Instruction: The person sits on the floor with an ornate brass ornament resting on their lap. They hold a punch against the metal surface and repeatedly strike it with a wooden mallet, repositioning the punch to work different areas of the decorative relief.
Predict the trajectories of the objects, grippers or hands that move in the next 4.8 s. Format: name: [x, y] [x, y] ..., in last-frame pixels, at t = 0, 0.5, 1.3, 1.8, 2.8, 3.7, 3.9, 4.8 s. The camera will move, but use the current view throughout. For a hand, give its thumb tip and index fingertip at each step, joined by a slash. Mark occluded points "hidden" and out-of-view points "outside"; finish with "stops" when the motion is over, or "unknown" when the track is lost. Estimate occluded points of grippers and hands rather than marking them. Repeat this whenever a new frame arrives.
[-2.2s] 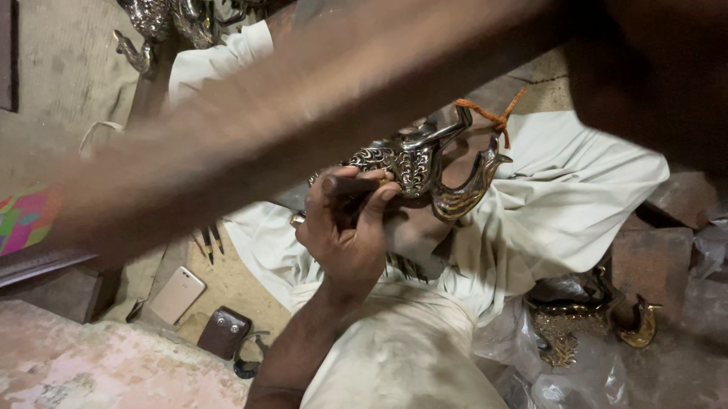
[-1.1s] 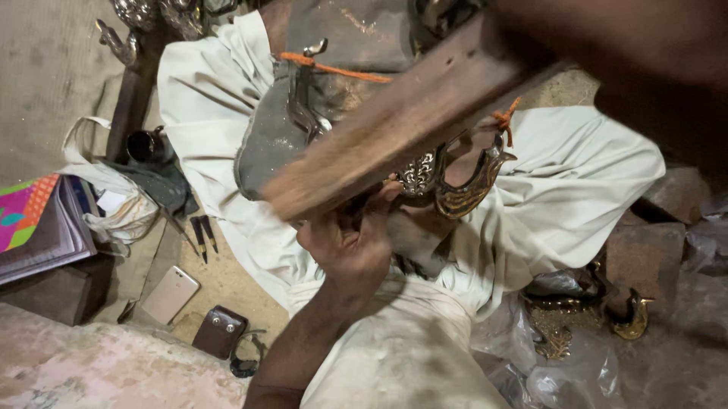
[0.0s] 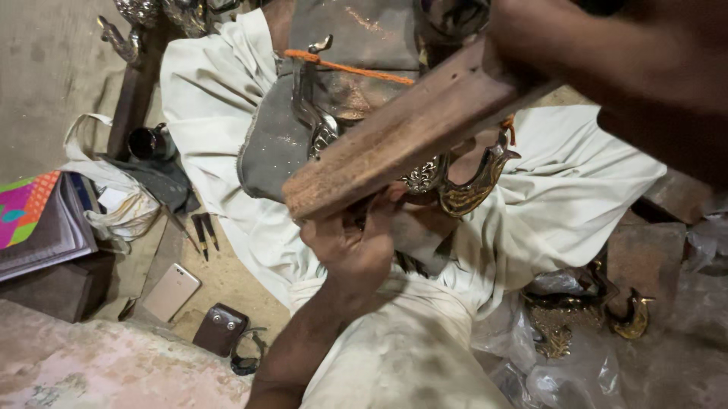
wooden mallet stick: [449, 105] [437, 153] [440, 167] [404, 197] [432, 184] [453, 203] [417, 221] [467, 224]
left hand: [389, 191]/[362, 170] [377, 200]/[359, 189] [369, 213]/[359, 203] [377, 220]/[374, 195] [390, 211]/[373, 192] [364, 207]/[341, 194] [364, 209]/[346, 194] [390, 221]/[346, 198]
right hand: [464, 95]/[448, 72] [488, 129]/[453, 95] [470, 179]/[429, 134] [445, 173]/[407, 126] [441, 188]/[415, 143] [456, 207]/[438, 160] [460, 213]/[426, 177] [494, 219]/[440, 181]

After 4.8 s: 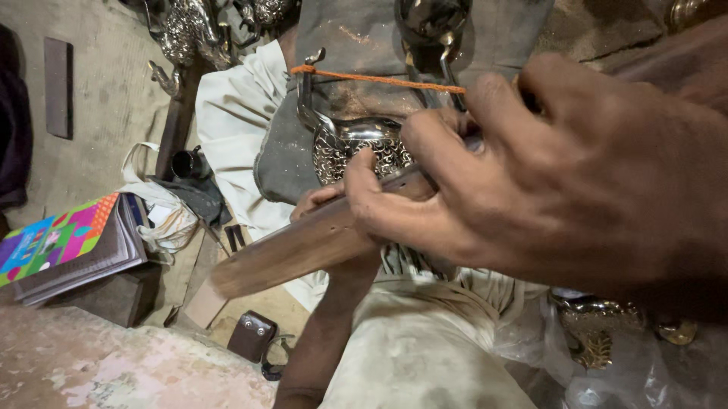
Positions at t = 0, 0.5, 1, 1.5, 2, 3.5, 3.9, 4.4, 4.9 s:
wooden mallet stick: [427, 187] [423, 155] [438, 163] [439, 178] [442, 177] [530, 178] [598, 40] [428, 4] [416, 27]
metal punch: hidden hidden hidden hidden hidden [209, 93] [327, 120] [341, 109] [347, 109]
left hand: [380, 205]/[339, 186] [395, 200]/[366, 175] [392, 203]/[368, 177] [387, 202]/[367, 175] [376, 204]/[359, 180] [244, 113]/[215, 70] [342, 152]/[316, 87] [327, 139]/[331, 70] [320, 143]/[332, 89]
right hand: [453, 182]/[397, 148] [373, 180]/[324, 152] [393, 205]/[391, 138] [375, 206]/[355, 157] [386, 206]/[365, 151] [521, 215]/[542, 174] [539, 144]/[583, 101] [464, 69]/outside [483, 80]/outside

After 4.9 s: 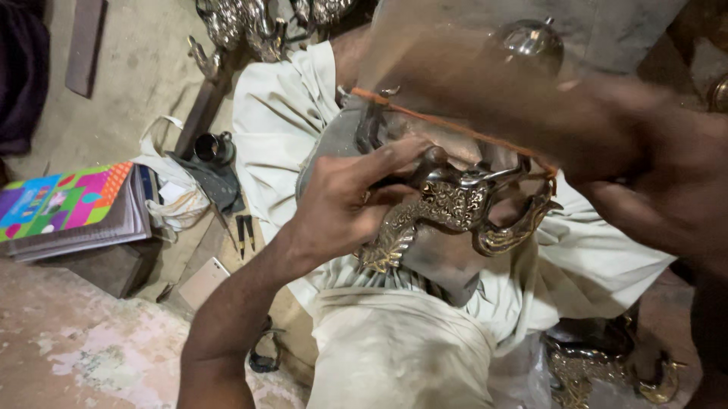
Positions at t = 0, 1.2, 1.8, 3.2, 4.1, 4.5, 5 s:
wooden mallet stick: [512, 102] [487, 118] [536, 85] [484, 118] [445, 86] [420, 110] [422, 88]
metal punch: [427, 167] [417, 164] [424, 156] [404, 160] [386, 149] [385, 160] [381, 151]
left hand: [388, 190]/[418, 148] [380, 178]/[424, 124] [385, 175]/[419, 129] [384, 175]/[407, 119] [394, 172]/[375, 134] [393, 170]/[378, 127] [392, 170]/[378, 122]
right hand: [568, 168]/[600, 86] [561, 167]/[543, 82] [555, 186]/[552, 107] [574, 163]/[558, 78] [533, 140]/[520, 49] [535, 113]/[489, 41] [522, 94]/[499, 43]

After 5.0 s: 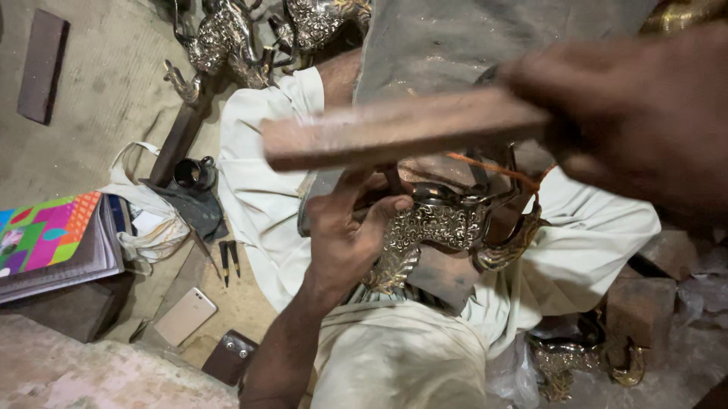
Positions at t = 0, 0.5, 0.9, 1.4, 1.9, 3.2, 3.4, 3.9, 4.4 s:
wooden mallet stick: [432, 125] [442, 100] [451, 129] [454, 126] [475, 114] [572, 115] [633, 79] [612, 80] [602, 81]
metal punch: [394, 182] [394, 177] [396, 182] [400, 182] [406, 178] [437, 171] [436, 169] [437, 165] [437, 161]
left hand: [404, 199]/[391, 156] [403, 197]/[388, 149] [405, 198]/[393, 154] [401, 199]/[395, 159] [397, 203]/[401, 170] [427, 198]/[440, 141] [426, 198]/[439, 139] [432, 194]/[440, 138] [432, 193]/[435, 133]
right hand: [524, 131]/[503, 88] [536, 140]/[522, 73] [558, 153]/[540, 103] [540, 151]/[536, 98] [558, 180]/[546, 128] [614, 163]/[632, 111] [605, 153]/[632, 99] [604, 164]/[628, 105] [607, 167]/[611, 117]

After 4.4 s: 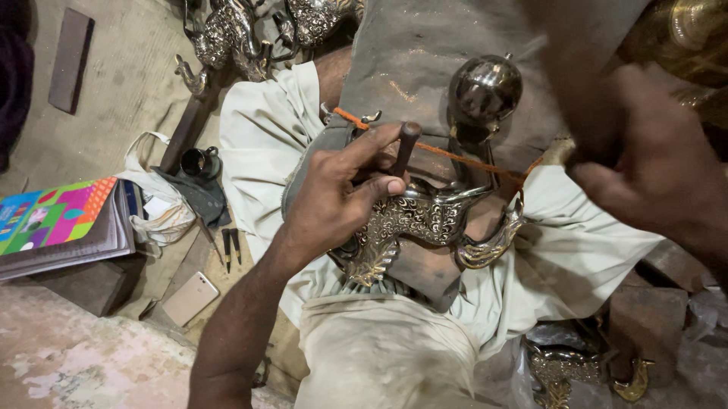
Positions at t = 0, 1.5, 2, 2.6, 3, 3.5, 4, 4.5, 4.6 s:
wooden mallet stick: [580, 74] [478, 89] [463, 27] [427, 92] [416, 36] [443, 37] [459, 94] [445, 107] [475, 34]
metal punch: [404, 152] [351, 161] [348, 166] [358, 159] [357, 155] stops
left hand: [399, 184]/[401, 124] [362, 185]/[352, 133] [359, 186]/[347, 143] [364, 183]/[357, 136] [364, 181]/[352, 137] [364, 179]/[354, 132] [367, 179]/[359, 143] [366, 180]/[358, 140] [364, 181]/[356, 133]
right hand: [585, 164]/[588, 111] [549, 131]/[535, 67] [507, 90]/[484, 34] [510, 125]/[489, 52] [477, 120]/[459, 51] [506, 127]/[485, 65] [510, 121]/[495, 70] [544, 116]/[514, 71] [537, 113]/[524, 56]

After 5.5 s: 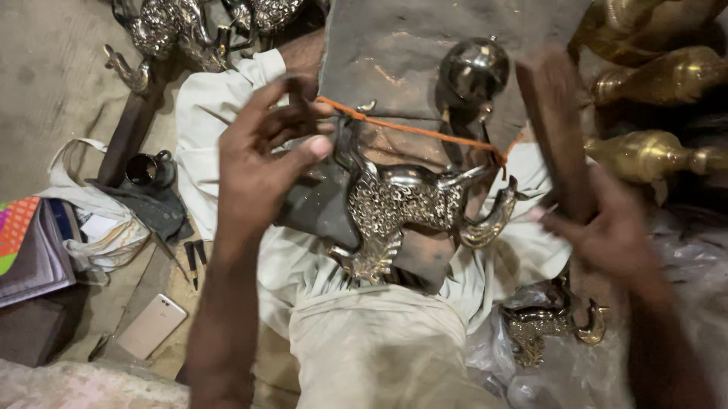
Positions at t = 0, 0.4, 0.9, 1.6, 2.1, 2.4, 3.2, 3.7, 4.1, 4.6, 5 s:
wooden mallet stick: [563, 148] [559, 155] [552, 129] [523, 241] [506, 224] [499, 257] [502, 255] [482, 249] [505, 224] [551, 178] [606, 200]
metal punch: [303, 108] [334, 128] [335, 183] hidden hidden hidden hidden hidden hidden [452, 188] [457, 183]
engraved brass horse ornament: [409, 200] [417, 196] [439, 180] [486, 215] stops
left hand: [329, 147]/[302, 81] [347, 163]/[335, 108] [348, 211]/[332, 154] [393, 223]/[412, 213] [387, 213]/[398, 205] [364, 219]/[373, 209] [372, 214]/[368, 202] [371, 211]/[374, 203] [386, 211]/[389, 192] [422, 200]/[470, 175] [408, 189]/[466, 173]
right hand: [534, 217]/[553, 180] [490, 215]/[517, 185] [508, 149]/[547, 119] [567, 258]/[596, 243] [568, 243]/[585, 230] [573, 254]/[577, 243] [571, 270]/[571, 252] [579, 267]/[580, 245] [586, 255]/[585, 234] [543, 228]/[570, 197] [556, 230]/[565, 215]

